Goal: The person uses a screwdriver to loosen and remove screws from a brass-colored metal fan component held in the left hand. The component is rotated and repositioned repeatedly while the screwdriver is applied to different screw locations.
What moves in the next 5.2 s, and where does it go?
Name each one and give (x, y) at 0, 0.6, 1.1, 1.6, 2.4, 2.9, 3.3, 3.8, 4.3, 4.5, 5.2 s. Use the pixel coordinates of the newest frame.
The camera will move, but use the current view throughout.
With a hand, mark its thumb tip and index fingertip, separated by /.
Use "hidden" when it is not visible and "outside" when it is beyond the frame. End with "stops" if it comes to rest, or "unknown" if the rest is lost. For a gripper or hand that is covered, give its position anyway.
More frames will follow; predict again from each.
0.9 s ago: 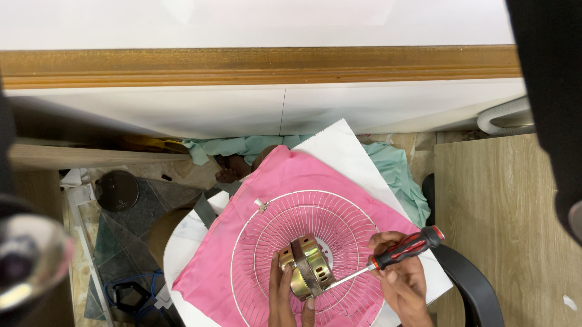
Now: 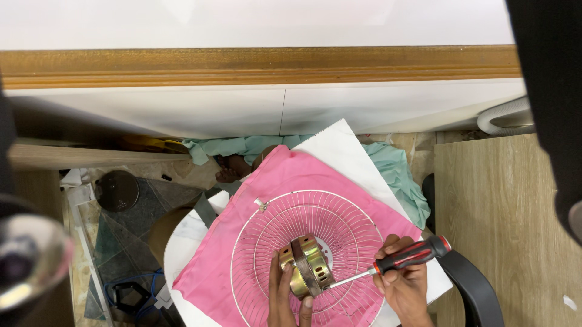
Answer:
red and black screwdriver: (390, 263) (396, 274) (388, 264) (395, 272) (392, 267) (391, 265) (389, 263) (396, 274) (387, 261) (395, 272) (387, 260)
left hand: (306, 294)/(285, 264) (307, 301)/(288, 272) (304, 294)/(285, 265) (308, 302)/(289, 275) (307, 300)/(289, 273) (305, 297)/(287, 267) (306, 295)/(286, 267) (307, 300)/(289, 273) (304, 294)/(286, 265) (308, 299)/(289, 273) (305, 292)/(285, 263)
right hand: (391, 272)/(389, 252) (395, 285)/(393, 263) (393, 276)/(388, 250) (401, 286)/(396, 256) (397, 280)/(394, 252) (391, 271)/(391, 251) (390, 266)/(392, 244) (396, 285)/(396, 260) (392, 274)/(388, 246) (396, 280)/(395, 258) (388, 267)/(386, 245)

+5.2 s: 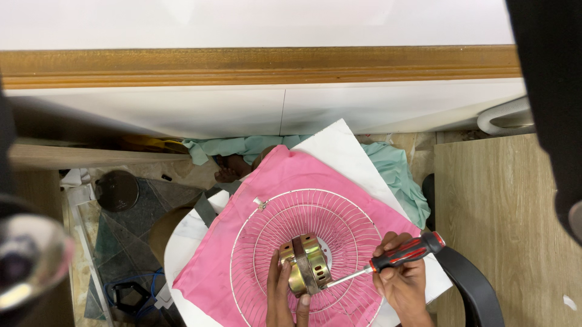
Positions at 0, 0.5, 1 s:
red and black screwdriver: (387, 260) (396, 277) (386, 263)
left hand: (304, 292)/(285, 263) (310, 302)/(291, 276) (303, 296)/(284, 266)
right hand: (387, 267)/(386, 245) (398, 289)/(398, 266) (389, 275)/(387, 249)

